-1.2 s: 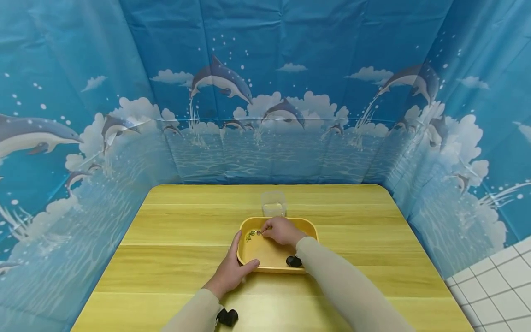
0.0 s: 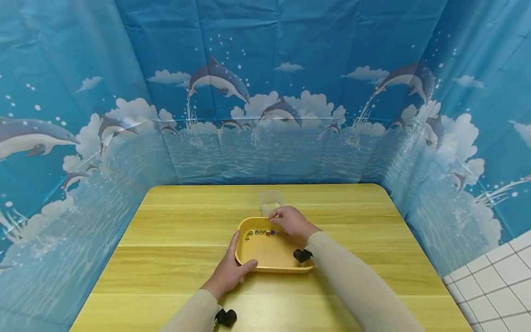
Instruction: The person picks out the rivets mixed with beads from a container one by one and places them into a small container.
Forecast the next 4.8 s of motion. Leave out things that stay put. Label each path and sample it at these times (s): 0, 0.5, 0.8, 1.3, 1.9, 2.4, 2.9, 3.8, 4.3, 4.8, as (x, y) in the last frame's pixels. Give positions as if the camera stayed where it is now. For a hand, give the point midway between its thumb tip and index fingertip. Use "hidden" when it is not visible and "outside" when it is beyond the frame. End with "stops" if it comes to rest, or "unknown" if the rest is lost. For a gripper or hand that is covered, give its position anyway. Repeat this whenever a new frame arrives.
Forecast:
small metal rivet: (270, 219) (270, 214) (270, 211) (272, 206) (273, 203) (274, 201) (275, 201) hidden hidden hidden
right hand: (278, 221) (279, 215) (280, 213) (280, 207) (282, 204) (282, 202) (283, 201) (282, 199) (275, 203) (261, 221)

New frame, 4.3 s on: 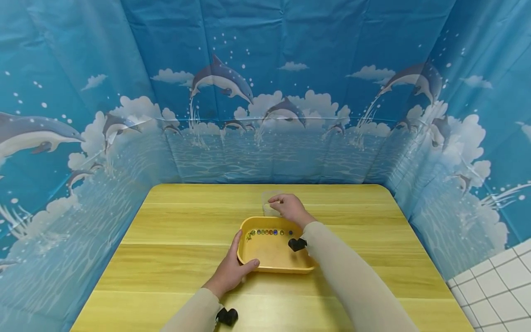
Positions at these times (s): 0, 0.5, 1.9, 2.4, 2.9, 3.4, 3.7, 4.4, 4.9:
right hand: (277, 203) (263, 221) (256, 243) (256, 243) (258, 240) stops

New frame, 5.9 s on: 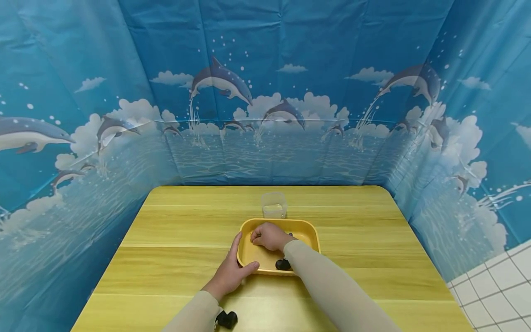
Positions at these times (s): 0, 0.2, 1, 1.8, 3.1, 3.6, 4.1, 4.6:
small metal rivet: (251, 242) (251, 242) (252, 242) (252, 241) (265, 218) (272, 210) (275, 205) (277, 203)
right hand: (261, 244) (261, 243) (261, 244) (260, 241) (274, 217) (280, 209) (284, 205) (285, 202)

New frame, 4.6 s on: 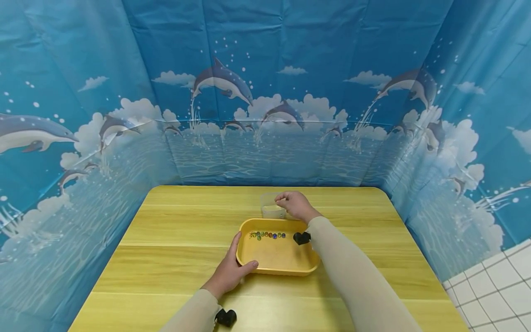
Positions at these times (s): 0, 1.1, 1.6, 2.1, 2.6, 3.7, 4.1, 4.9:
right hand: (284, 202) (284, 201) (284, 201) (284, 201) (284, 201) (273, 209) (266, 217) (260, 232)

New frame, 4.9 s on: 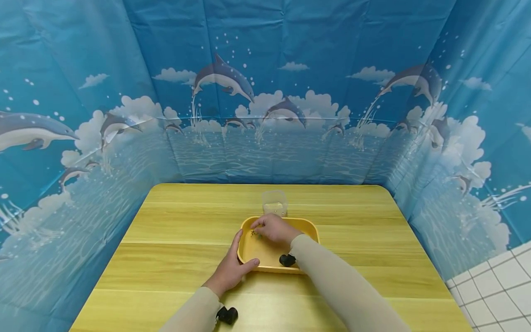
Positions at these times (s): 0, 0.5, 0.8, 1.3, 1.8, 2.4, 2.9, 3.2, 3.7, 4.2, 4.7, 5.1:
right hand: (261, 230) (261, 235) (261, 235) (261, 236) (258, 239) stops

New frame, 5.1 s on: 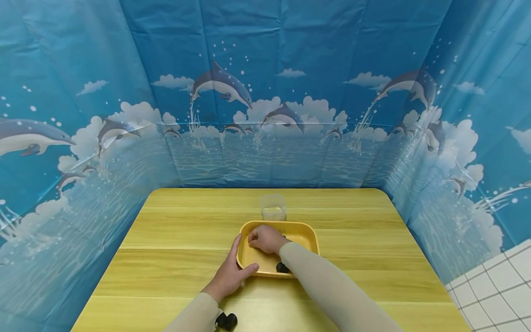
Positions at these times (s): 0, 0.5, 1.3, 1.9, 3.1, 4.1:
small metal rivet: (250, 243) (249, 244) (251, 243) (253, 241) (265, 228) (272, 213)
right hand: (258, 245) (258, 246) (258, 244) (261, 243) (272, 228) (280, 213)

